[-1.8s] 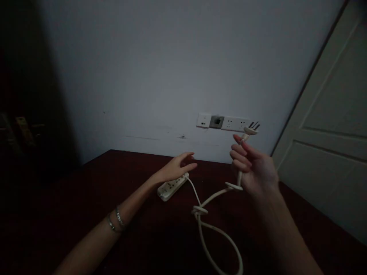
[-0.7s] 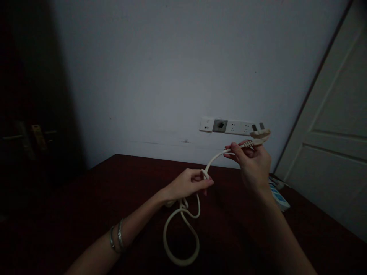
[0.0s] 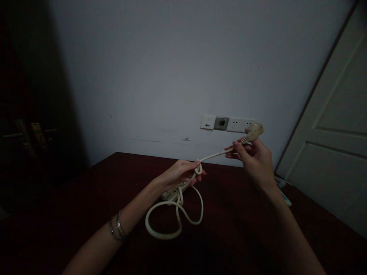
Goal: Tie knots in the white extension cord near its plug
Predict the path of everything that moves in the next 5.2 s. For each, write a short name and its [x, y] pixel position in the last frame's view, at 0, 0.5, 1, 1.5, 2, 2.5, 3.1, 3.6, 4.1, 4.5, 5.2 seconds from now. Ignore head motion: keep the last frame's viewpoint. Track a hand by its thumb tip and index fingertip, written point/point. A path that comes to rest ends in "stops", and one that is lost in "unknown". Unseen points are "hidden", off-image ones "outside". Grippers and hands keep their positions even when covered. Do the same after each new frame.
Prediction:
white extension cord with power strip: [180, 199] [183, 200] [186, 203] [186, 204] [197, 214] [195, 209] [194, 210] [194, 209] [190, 202] [187, 198] [189, 196]
left hand: [200, 162]/[205, 176] [198, 174]/[203, 184] [204, 177]/[212, 185] [202, 175]/[211, 180] [211, 184]/[215, 194] [207, 174]/[214, 180] [209, 176]/[211, 184] [207, 173]/[209, 179] [200, 166]/[201, 170] [198, 163]/[203, 166] [198, 168]/[202, 162]
right hand: [233, 143]/[236, 143] [232, 143]/[228, 149] [233, 141]/[229, 149] [224, 143]/[222, 152] [214, 147]/[210, 155] [222, 147]/[217, 153] [214, 148]/[209, 154] [207, 150]/[203, 156] [198, 155]/[192, 161] [211, 149]/[208, 146] [212, 157]/[207, 155]

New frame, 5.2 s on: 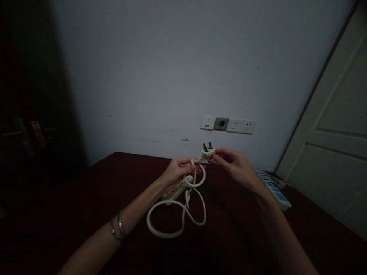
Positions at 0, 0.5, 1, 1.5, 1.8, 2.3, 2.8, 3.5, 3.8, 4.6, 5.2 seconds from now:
left hand: [197, 168]/[202, 162] [197, 167]/[198, 152] [201, 172]/[190, 166] [198, 171]/[202, 173] [195, 179]/[200, 178] [194, 171]/[199, 173] [195, 167]/[197, 166] [195, 179]/[196, 180] [194, 182]/[195, 181] [189, 169]/[195, 163] [196, 175]/[198, 172]
right hand: [211, 157]/[207, 155] [207, 165]/[201, 160] [205, 158]/[201, 157] [211, 163]/[203, 157] [210, 169]/[203, 165] [208, 167]/[198, 162] [202, 164]/[200, 167] [202, 162]/[197, 164] [198, 163]/[199, 171] [201, 159]/[202, 168] [203, 161]/[200, 158]

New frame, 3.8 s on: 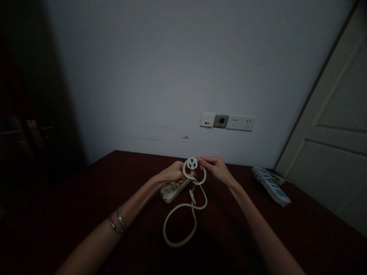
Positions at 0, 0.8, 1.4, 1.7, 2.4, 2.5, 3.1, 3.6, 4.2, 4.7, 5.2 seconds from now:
white extension cord with power strip: [192, 196] [192, 192] [190, 191] [189, 190] [189, 191] [189, 191] [183, 189] [191, 192] [219, 205] [214, 185] [209, 175]
left hand: [194, 179]/[195, 179] [189, 167]/[195, 160] [196, 172]/[198, 169] [194, 175]/[200, 172] [191, 176]/[196, 171] [191, 176]/[195, 171] [182, 155]/[183, 153] [190, 157]/[190, 154] [212, 213]/[217, 203] [204, 176]/[217, 185] [213, 188]/[214, 176]
right hand: [198, 160]/[199, 169] [201, 157]/[202, 165] [203, 158]/[200, 156] [201, 161]/[196, 160] [204, 166]/[199, 162] [204, 168]/[200, 164] [202, 164]/[201, 162] [201, 155]/[200, 161] [265, 140]/[264, 143] [308, 145]/[306, 145] [263, 141]/[254, 145]

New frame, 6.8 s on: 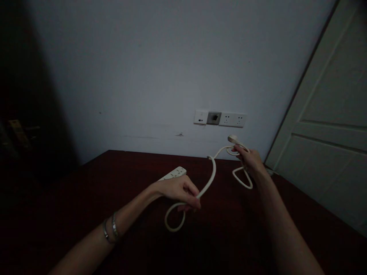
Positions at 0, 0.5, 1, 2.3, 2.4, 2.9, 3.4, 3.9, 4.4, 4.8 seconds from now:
white extension cord with power strip: [205, 188] [205, 195] [196, 202] [182, 169] [185, 174] [181, 167] [185, 170] [180, 184] [178, 181] [177, 178]
left hand: [202, 209]/[196, 211] [189, 220]/[178, 220] [182, 205]/[183, 203] [185, 159]/[193, 159] [188, 163]/[197, 165] [180, 151]/[190, 157] [187, 157]/[194, 159] [168, 144]/[177, 146] [169, 145]/[175, 145] [158, 136]/[165, 136]
right hand: [234, 146]/[234, 151] [244, 135]/[241, 142] [214, 142]/[212, 147] [282, 134]/[270, 142] [277, 137]/[265, 146] [235, 151]/[239, 153] [207, 159]/[209, 165] [207, 185]/[210, 187] [219, 154]/[224, 157] [208, 186]/[214, 186]

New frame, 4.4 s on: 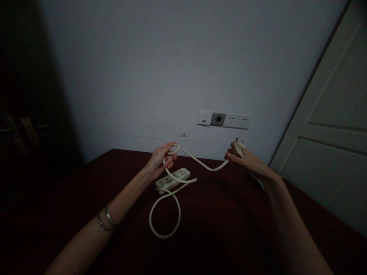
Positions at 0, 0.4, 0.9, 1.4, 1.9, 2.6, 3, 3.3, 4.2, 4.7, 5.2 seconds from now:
white extension cord with power strip: [182, 181] [181, 178] [180, 194] [179, 205] [176, 184] [172, 193] [173, 194] [179, 189] [179, 192] stops
left hand: [173, 146]/[179, 145] [164, 136]/[170, 136] [165, 136]/[174, 140] [195, 158]/[204, 162] [175, 142]/[181, 144] [172, 149]/[181, 146] [178, 159]/[183, 149] [187, 159]/[186, 151] [195, 171]/[193, 157] [198, 185]/[201, 167] [196, 175]/[199, 161]
right hand: [224, 156]/[228, 158] [212, 188]/[218, 188] [200, 194]/[210, 206] [215, 152]/[212, 156] [195, 158]/[194, 153] [192, 165]/[184, 170] [187, 169]/[178, 172] [195, 160]/[195, 168] [206, 167]/[206, 172] [203, 175]/[208, 180] [200, 162]/[197, 169]

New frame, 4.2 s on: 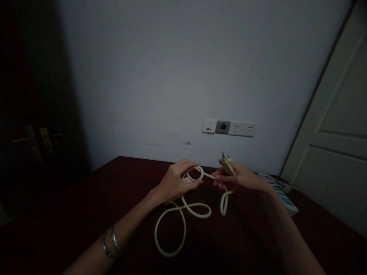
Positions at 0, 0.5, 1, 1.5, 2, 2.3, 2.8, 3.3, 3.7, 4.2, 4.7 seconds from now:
white extension cord with power strip: [186, 205] [186, 209] [187, 206] [185, 206] [198, 199] [196, 187] [185, 200] [184, 206] [186, 206] [188, 204] [183, 206]
left hand: [202, 183]/[200, 168] [207, 198]/[208, 178] [204, 187]/[206, 172] [197, 181]/[196, 171] [192, 204]/[198, 199] [192, 193]/[198, 186] [189, 173]/[191, 163] [195, 180]/[194, 169] [194, 175]/[194, 168] [198, 180]/[195, 167] [198, 191]/[198, 177]
right hand: [214, 178]/[214, 183] [211, 186]/[216, 191] [207, 173]/[204, 180] [284, 139]/[267, 150] [321, 153]/[309, 161] [321, 149]/[307, 162] [225, 162]/[219, 152] [224, 162]/[224, 163] [225, 168]/[227, 172] [218, 178]/[216, 180] [217, 178]/[216, 181]

